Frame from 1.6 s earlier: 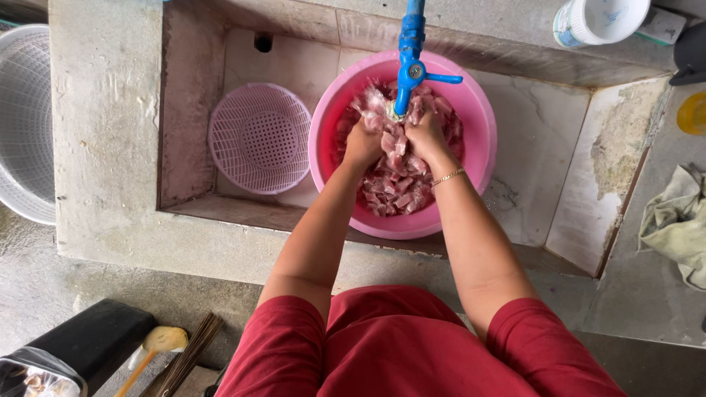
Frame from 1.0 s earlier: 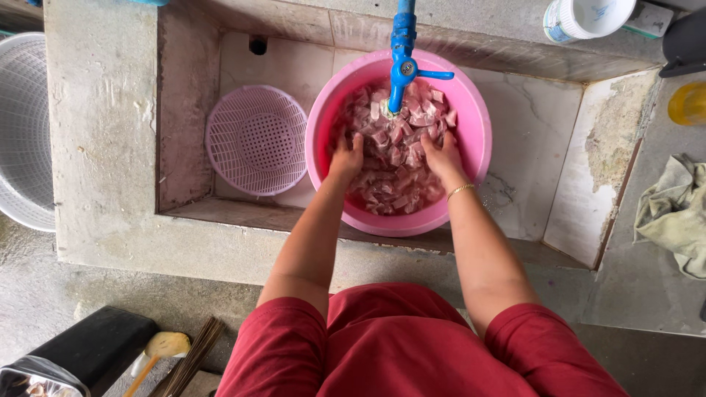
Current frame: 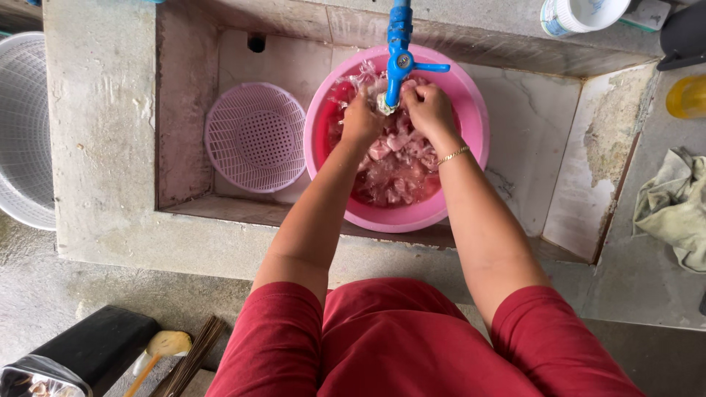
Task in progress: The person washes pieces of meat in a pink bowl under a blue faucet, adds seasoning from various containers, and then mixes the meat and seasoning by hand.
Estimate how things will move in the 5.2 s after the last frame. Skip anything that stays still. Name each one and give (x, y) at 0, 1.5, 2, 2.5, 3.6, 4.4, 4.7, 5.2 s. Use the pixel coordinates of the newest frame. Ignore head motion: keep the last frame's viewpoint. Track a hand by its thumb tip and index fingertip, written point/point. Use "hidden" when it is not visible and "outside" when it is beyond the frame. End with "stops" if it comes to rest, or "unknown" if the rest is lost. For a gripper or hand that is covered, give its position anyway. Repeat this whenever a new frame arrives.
left hand: (382, 109)/(372, 98) (391, 120)/(376, 73) (368, 132)/(358, 157) (394, 133)/(388, 141) (377, 149)/(367, 155) (359, 137)/(340, 119) (373, 148)/(387, 165) (385, 123)/(383, 131)
right hand: (407, 91)/(412, 101) (396, 101)/(409, 100) (400, 131)/(412, 142) (403, 147)/(408, 130) (390, 169)/(395, 158) (437, 135)/(449, 125) (402, 147)/(407, 161) (404, 116)/(408, 136)

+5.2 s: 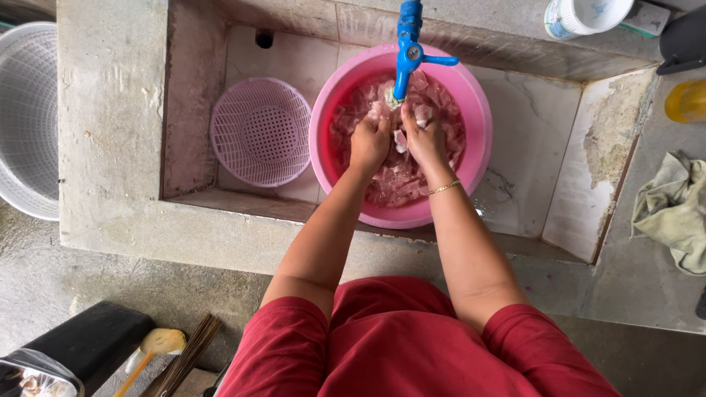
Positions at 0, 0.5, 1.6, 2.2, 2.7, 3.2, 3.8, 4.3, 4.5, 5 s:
pink plastic bowl: (402, 136) (402, 136) (418, 139) (483, 149) (483, 149) (482, 147) stops
raw meat pieces: (398, 140) (410, 147) (428, 139) (488, 150) (483, 150) (483, 148) stops
left hand: (387, 118)/(385, 126) (396, 114)/(394, 112) (396, 133)/(385, 89) (455, 136)/(451, 86) (454, 134)/(450, 86) (454, 131)/(448, 85) stops
right hand: (406, 112)/(409, 133) (438, 81)/(454, 51) (486, 181)/(495, 173) (558, 192)/(570, 177) (558, 189)/(571, 175) (557, 185)/(569, 170) (556, 184)/(568, 167) (553, 182)/(566, 165) stops

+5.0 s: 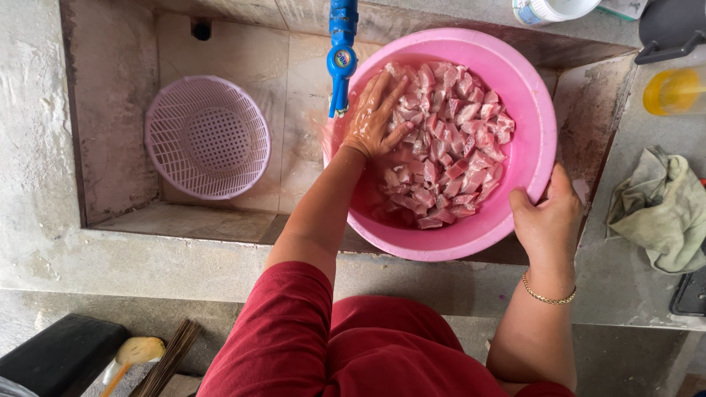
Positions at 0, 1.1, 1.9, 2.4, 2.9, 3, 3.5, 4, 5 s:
pink plastic bowl: (440, 144) (438, 144) (436, 142) (435, 140) (431, 138) (429, 138) (424, 135) (411, 132) (411, 135)
raw meat pieces: (442, 144) (436, 145) (435, 143) (436, 142) (435, 141) (435, 141) (434, 141) (429, 139) (426, 143)
left hand: (411, 127)/(403, 80) (409, 126)/(399, 81) (407, 127)/(397, 81) (409, 128)/(398, 82) (407, 128)/(392, 81) (406, 129)/(391, 82) (402, 129)/(384, 88) (396, 129)/(375, 85) (393, 130)/(365, 87)
right hand: (518, 187)/(532, 167) (512, 187)/(529, 157) (511, 185)/(526, 158) (509, 182)/(525, 153) (503, 178)/(519, 151) (501, 177)/(518, 147) (490, 173)/(506, 141) (470, 165)/(489, 129) (472, 165)/(491, 130)

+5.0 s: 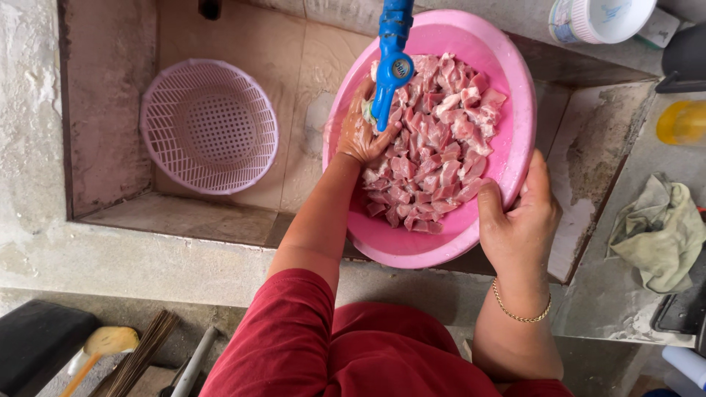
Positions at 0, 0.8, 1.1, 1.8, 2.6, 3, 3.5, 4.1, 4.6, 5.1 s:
pink plastic bowl: (429, 139) (423, 136) (418, 134) (408, 129) (405, 127) (405, 127) (406, 126) (408, 127) (407, 125) (428, 136)
raw meat pieces: (428, 143) (424, 142) (423, 141) (416, 145) (413, 145) (414, 146) (413, 146) (415, 148) (415, 146) (434, 152)
left hand: (397, 126)/(371, 78) (396, 123)/(381, 81) (393, 127)/(378, 78) (392, 123)/(376, 80) (388, 126)/(374, 80) (388, 126)/(374, 81) (388, 126)/(375, 81) (390, 125)/(374, 83) (388, 125)/(374, 81) (409, 129)/(394, 90)
right hand: (489, 177)/(514, 144) (471, 174)/(496, 142) (462, 167)/(486, 138) (444, 162)/(471, 125) (438, 161)/(463, 121) (438, 160)/(463, 120) (440, 161)/(465, 119) (441, 158)/(469, 117) (439, 157)/(465, 120) (468, 166)/(496, 125)

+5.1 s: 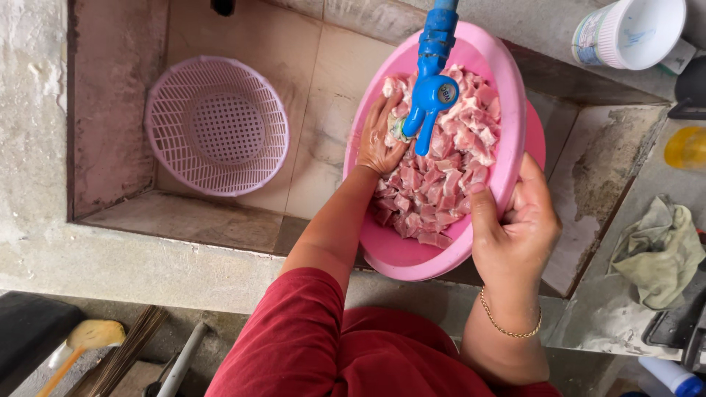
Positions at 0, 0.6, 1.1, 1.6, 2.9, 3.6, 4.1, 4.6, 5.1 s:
pink plastic bowl: (438, 151) (424, 139) (409, 138) (419, 138) (417, 130) (473, 166) (466, 172) (530, 157) (530, 157)
raw meat pieces: (436, 160) (426, 164) (425, 163) (426, 162) (424, 162) (432, 156) (436, 159) (415, 137) (443, 113)
left hand: (412, 135)/(398, 96) (417, 139)/(407, 100) (416, 136)/(405, 100) (418, 135)/(411, 103) (412, 139)/(411, 109) (407, 138)/(405, 107) (436, 144)/(443, 121) (339, 70)/(352, 63) (366, 76)/(364, 65)
right hand: (478, 183)/(507, 143) (453, 186)/(487, 141) (446, 182)/(481, 142) (449, 183)/(486, 141) (446, 179)/(484, 140) (516, 192)/(542, 159) (519, 198)/(538, 195) (457, 180)/(484, 154) (422, 142)/(424, 129)

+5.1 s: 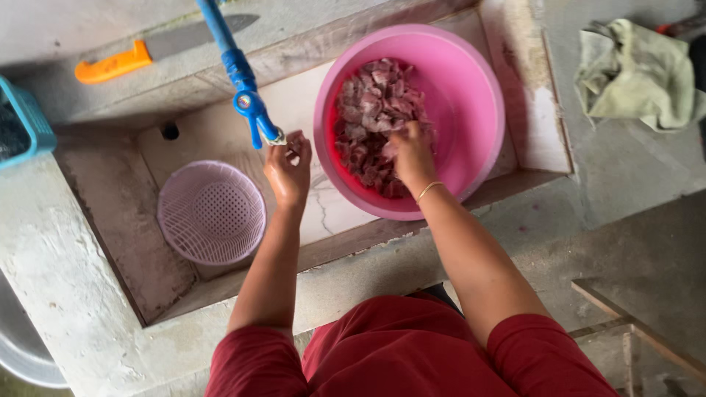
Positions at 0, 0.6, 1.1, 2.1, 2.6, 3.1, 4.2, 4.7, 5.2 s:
raw meat pieces: (381, 124) (369, 91) stops
clear plastic salt jar: hidden hidden hidden hidden hidden hidden outside outside (532, 51)
red jar lid: hidden hidden hidden hidden hidden hidden outside (606, 176) (633, 150)
left hand: (306, 142)/(299, 136) (382, 156)/(375, 135) (545, 118)/(541, 100) (664, 103)/(655, 88) unknown
right hand: (393, 151)/(386, 142) (396, 192)/(390, 172) (678, 207)/(667, 197) outside unknown

